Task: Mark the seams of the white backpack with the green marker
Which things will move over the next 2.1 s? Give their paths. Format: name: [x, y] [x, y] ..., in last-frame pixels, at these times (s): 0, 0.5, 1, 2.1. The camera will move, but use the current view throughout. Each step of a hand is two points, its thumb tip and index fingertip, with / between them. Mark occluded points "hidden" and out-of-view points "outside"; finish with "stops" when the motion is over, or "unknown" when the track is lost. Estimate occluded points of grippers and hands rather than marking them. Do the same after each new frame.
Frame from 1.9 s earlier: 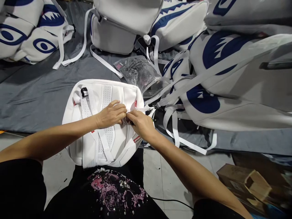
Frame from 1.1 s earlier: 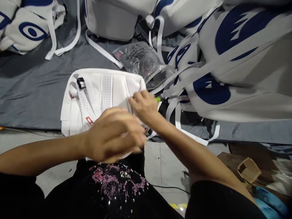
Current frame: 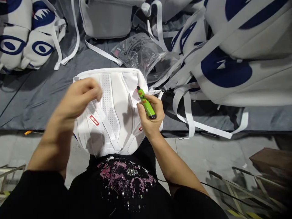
white shark-print backpack: [112, 113] [112, 113] [110, 108] [106, 107]
green marker: [147, 104] [154, 121] [157, 124] [149, 110]
left hand: [102, 91]/[94, 97] [96, 118]/[98, 106] [131, 116]/[127, 113] [128, 113]/[127, 114]
right hand: [140, 107]/[145, 98] [147, 117]/[147, 111] [147, 119]/[142, 118] [138, 109]/[141, 115]

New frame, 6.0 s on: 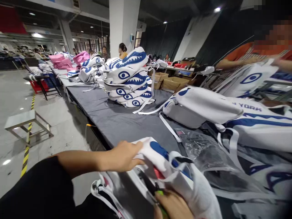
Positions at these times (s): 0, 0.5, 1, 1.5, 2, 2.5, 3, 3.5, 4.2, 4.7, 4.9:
white shark-print backpack: [155, 179] [141, 183] [143, 186] [146, 185] [150, 181] [147, 177] [150, 177] [150, 177] [153, 179] [152, 179] [149, 177]
green marker: hidden [153, 188] [150, 180] [150, 183] [165, 169] [164, 158] [163, 158] [163, 158] [163, 158] [159, 169] [160, 167]
left hand: [145, 161]/[142, 148] [148, 160]/[166, 145] [148, 161]/[163, 151] [146, 161]/[163, 153] [148, 159]/[167, 152] [148, 158]/[167, 148] [150, 155]/[166, 149] [150, 155]/[166, 150] [147, 156]/[165, 151] [150, 157]/[165, 150] [150, 158]/[164, 147]

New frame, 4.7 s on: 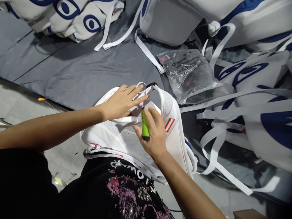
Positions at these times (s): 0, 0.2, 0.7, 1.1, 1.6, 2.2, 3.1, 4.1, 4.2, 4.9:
white shark-print backpack: [138, 133] [135, 133] [134, 132] [132, 130] [132, 132] [131, 132] [132, 132] [140, 134] stops
green marker: [145, 125] [145, 121] [144, 124] [141, 122] [138, 124] [134, 122] [134, 121] [126, 119] [129, 121] [123, 117]
left hand: [131, 110]/[147, 95] [131, 111]/[145, 92] [132, 110]/[145, 91] [132, 109]/[145, 91] [130, 106]/[145, 92] [130, 107]/[144, 92] [129, 107]/[144, 92] [110, 106]/[135, 87] [110, 104]/[134, 88] [111, 103]/[134, 89]
right hand: [134, 123]/[142, 108] [138, 121]/[138, 117] [139, 125]/[136, 119] [136, 123]/[131, 118] [133, 123]/[129, 119] [131, 122]/[128, 119] [130, 120]/[127, 117] [123, 120]/[120, 114] [124, 121]/[121, 115] [116, 116]/[114, 112]

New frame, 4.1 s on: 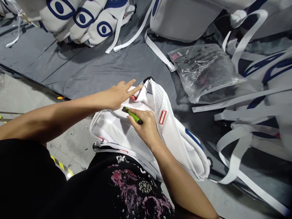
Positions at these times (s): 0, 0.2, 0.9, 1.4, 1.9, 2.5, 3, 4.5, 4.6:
white shark-print backpack: [146, 131] [147, 132] [147, 132] [146, 131] [146, 131] [145, 130] [145, 130] [135, 132] [135, 130]
green marker: [133, 116] [135, 117] [130, 114] [131, 115] [130, 114] [127, 113] [126, 113] hidden hidden
left hand: [118, 103]/[143, 85] [118, 102]/[142, 86] [119, 101]/[141, 87] [119, 101]/[141, 87] [119, 101]/[142, 86] [120, 101]/[143, 85] [119, 101]/[141, 87] [116, 100]/[137, 88] [116, 101]/[138, 88]
right hand: [129, 116]/[127, 111] [131, 117]/[128, 112] [123, 112]/[121, 109] [126, 116]/[123, 110] [125, 114]/[121, 110] [124, 113]/[119, 109] [124, 114]/[119, 109] [199, 89]/[205, 85] unknown

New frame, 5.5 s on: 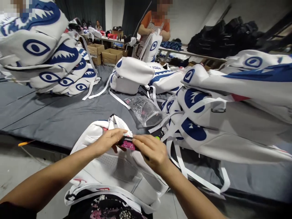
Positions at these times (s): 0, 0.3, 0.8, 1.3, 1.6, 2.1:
green marker: [157, 139] [135, 150] [129, 140] [124, 134] [127, 134] [133, 134]
black and pink tag: [127, 144] [115, 147] [105, 135] [102, 140] hidden hidden
left hand: [125, 136]/[127, 131] [112, 145]/[115, 134] [93, 146]/[93, 141] [91, 145]/[84, 133] [88, 145]/[84, 133] [89, 145]/[85, 136]
right hand: [140, 145]/[132, 141] [128, 145]/[122, 142] [114, 137]/[110, 138] [108, 140]/[108, 143] [98, 138]/[97, 138] [115, 140]/[114, 142]

